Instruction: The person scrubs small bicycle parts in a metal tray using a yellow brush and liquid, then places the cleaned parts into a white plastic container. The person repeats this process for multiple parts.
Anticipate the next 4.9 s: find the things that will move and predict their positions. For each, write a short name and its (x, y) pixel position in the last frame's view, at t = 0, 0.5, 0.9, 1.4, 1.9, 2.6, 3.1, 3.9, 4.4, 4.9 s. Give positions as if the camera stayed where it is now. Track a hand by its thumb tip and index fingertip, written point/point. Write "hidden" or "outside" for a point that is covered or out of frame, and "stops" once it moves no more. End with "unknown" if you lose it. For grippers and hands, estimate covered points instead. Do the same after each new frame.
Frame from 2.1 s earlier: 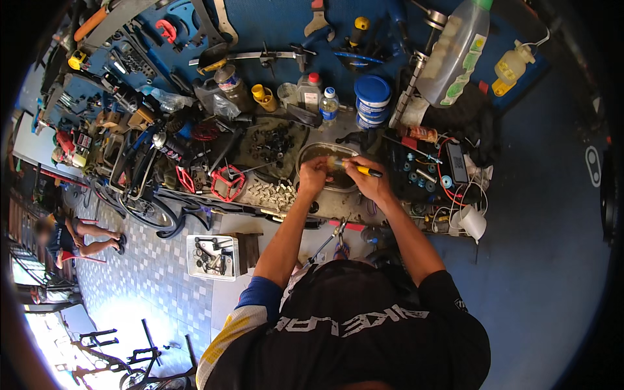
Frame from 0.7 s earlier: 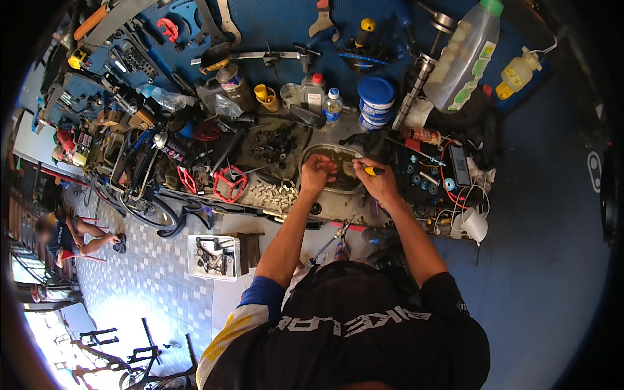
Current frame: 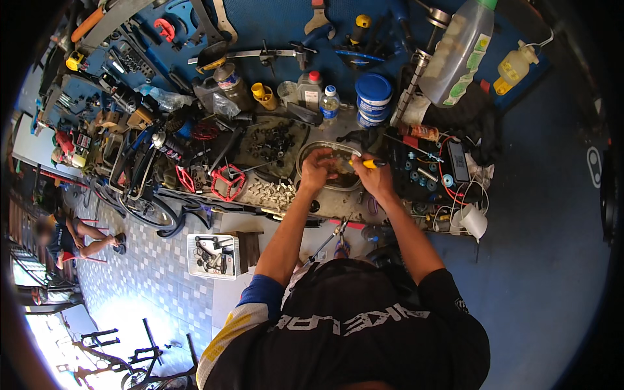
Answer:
yellow-handled brush: (365, 164) (365, 166) (351, 185) (365, 169) (364, 170) (357, 170) (358, 175) (357, 168) (357, 177) (354, 174)
left hand: (330, 162)/(328, 151) (328, 167)/(330, 157) (327, 164)/(331, 158) (330, 166)/(332, 155) (325, 164)/(327, 158) (326, 166)/(328, 160) (327, 165)/(331, 162) (326, 166)/(326, 157) (326, 165)/(330, 162) (327, 165)/(330, 163)
right hand: (351, 158)/(357, 164) (351, 161)/(357, 165) (345, 185)/(349, 176) (350, 166)/(350, 164) (354, 167)/(353, 164) (346, 165)/(348, 165) (351, 174)/(354, 170) (347, 166)/(348, 163) (348, 177)/(348, 168) (346, 173)/(347, 165)

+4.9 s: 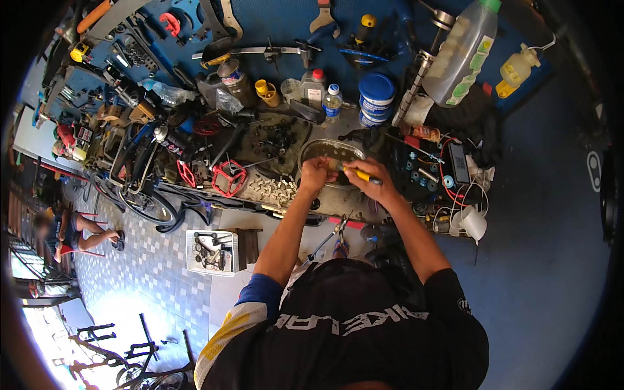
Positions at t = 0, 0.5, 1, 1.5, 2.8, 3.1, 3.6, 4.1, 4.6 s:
metal air blow gun with hose: (339, 226) (339, 226) (339, 226) (339, 226) (336, 224) (267, 241) (210, 321) (210, 319) (213, 309)
small metal bicycle part: (328, 165) (330, 159) (330, 161) (329, 156) (239, 263) (222, 286) (214, 305) (215, 307) (216, 293)
left hand: (330, 163)/(333, 162) (334, 163)/(336, 151) (331, 162)/(333, 153) (334, 152)/(335, 150) (237, 259)/(238, 252) (219, 284)/(221, 279) (208, 305)/(209, 301) (210, 306)/(211, 304) (213, 294)/(212, 289)
right hand: (350, 171)/(351, 164) (350, 164)/(352, 162) (350, 167)/(353, 164) (361, 182)/(353, 166) (334, 211)/(332, 215) (270, 238)/(284, 224) (217, 319)/(224, 313) (216, 317)/(223, 311) (220, 308)/(227, 303)

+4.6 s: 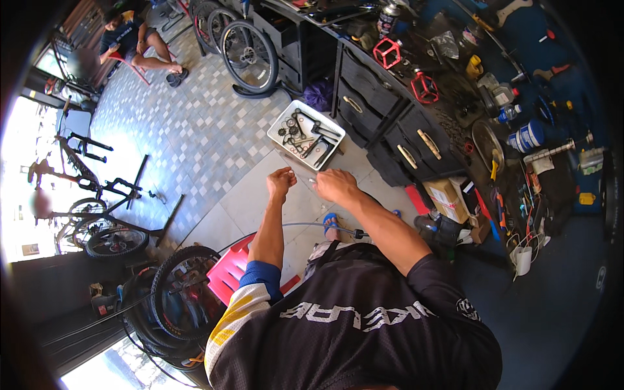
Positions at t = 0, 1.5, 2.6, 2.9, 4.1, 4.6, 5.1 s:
yellow-handled brush: (495, 167) (495, 167) (498, 165) (504, 164) (497, 166) (510, 162) (509, 161)
metal air blow gun with hose: (316, 181) (465, 198) (480, 194) stops
small metal bicycle part: hidden hidden hidden (465, 139) (477, 140) stops
left hand: (289, 172)/(290, 168) (475, 145)/(475, 137) (467, 149)/(471, 144) (465, 144)/(467, 143) (481, 140)/(480, 137) (484, 139)/(485, 134) (486, 140)/(486, 136)
right hand: (316, 187)/(324, 187) (451, 199)/(453, 198) (493, 173)/(497, 170) (500, 171)/(503, 168) (494, 162)/(495, 165) (505, 153)/(503, 157) (507, 154)/(504, 158)

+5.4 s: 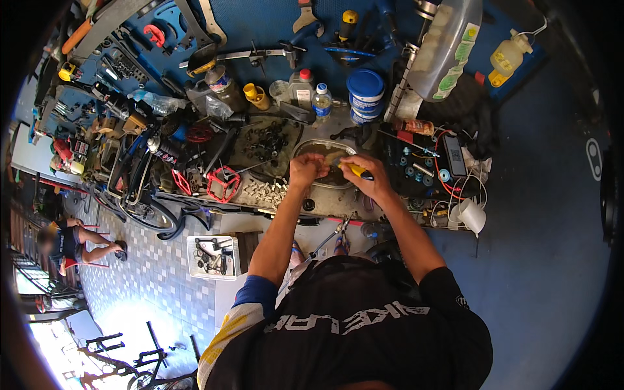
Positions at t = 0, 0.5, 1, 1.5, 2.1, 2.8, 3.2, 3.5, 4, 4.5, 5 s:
yellow-handled brush: (353, 168) (358, 166) (354, 173) (354, 176) (339, 165) (349, 168) (349, 166) (354, 174) (342, 164) (356, 172) (349, 162)
right hand: (343, 169)/(344, 162) (349, 169)/(350, 162) (351, 175)/(355, 170) (349, 179)/(354, 174) (331, 164)/(334, 162) (339, 165)/(342, 165) (340, 164)/(345, 163) (348, 172)/(353, 168) (335, 162)/(339, 159) (351, 171)/(356, 168) (342, 154)/(344, 161)

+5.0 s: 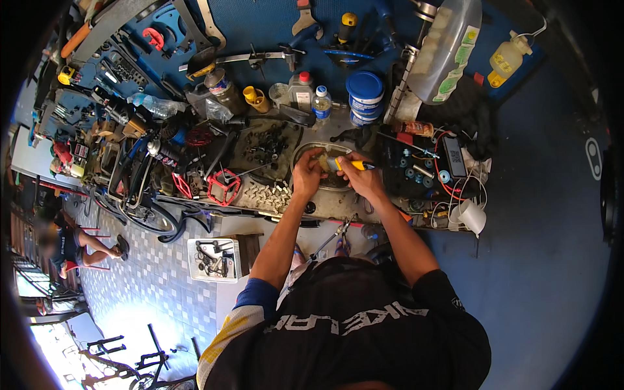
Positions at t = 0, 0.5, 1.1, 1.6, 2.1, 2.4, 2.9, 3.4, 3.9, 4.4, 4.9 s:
metal air blow gun with hose: (342, 229) (342, 229) (342, 229) (342, 229) (342, 229) (342, 229) (344, 230) (323, 223) (226, 278) (222, 317) (219, 315)
small metal bicycle part: (318, 162) (316, 164) (308, 164) (312, 159) (313, 161) (318, 143) (306, 163) (240, 218) (215, 269) (221, 313) (216, 314)
left hand: (320, 163)/(319, 151) (315, 162)/(318, 158) (312, 161)/(314, 155) (315, 161)/(313, 149) (317, 161)/(317, 156) (323, 145)/(325, 141) (309, 163)/(308, 161) (236, 212)/(237, 208) (210, 266)/(211, 261) (218, 314)/(217, 310) (210, 314)/(211, 311)
right hand: (342, 157)/(344, 163) (338, 165)/(339, 159) (342, 169)/(346, 165) (332, 160)/(335, 158) (355, 175)/(351, 161) (365, 211)/(363, 207) (335, 244)/(341, 232) (307, 229)/(312, 224) (227, 284)/(232, 274) (224, 321)/(229, 314) (220, 320)/(223, 311)

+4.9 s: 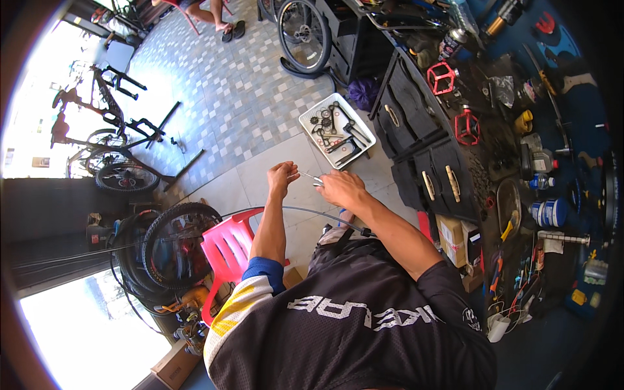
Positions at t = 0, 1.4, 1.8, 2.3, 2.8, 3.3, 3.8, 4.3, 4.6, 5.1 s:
yellow-handled brush: (509, 227) (509, 227) (509, 227) (509, 227) (510, 228) (518, 230) stops
metal air blow gun with hose: (319, 181) (474, 221) (466, 258) (455, 248) (477, 252) stops
small metal bicycle part: (293, 170) (329, 140) hidden hidden hidden hidden hidden hidden hidden hidden
left hand: (288, 164)/(292, 162) (333, 138)/(329, 136) (459, 162)/(459, 160) (495, 205)/(505, 202) (494, 193)/(496, 193) (501, 196)/(500, 194) (502, 197)/(504, 197) (500, 198)/(499, 195) (503, 202)/(504, 197) (501, 204)/(503, 202)
right hand: (319, 188)/(327, 184) (457, 233)/(465, 226) (455, 254)/(458, 252) (447, 256)/(450, 253) (499, 237)/(505, 237) (513, 234)/(517, 233) (519, 230)/(520, 229) (517, 233)/(519, 233) stops

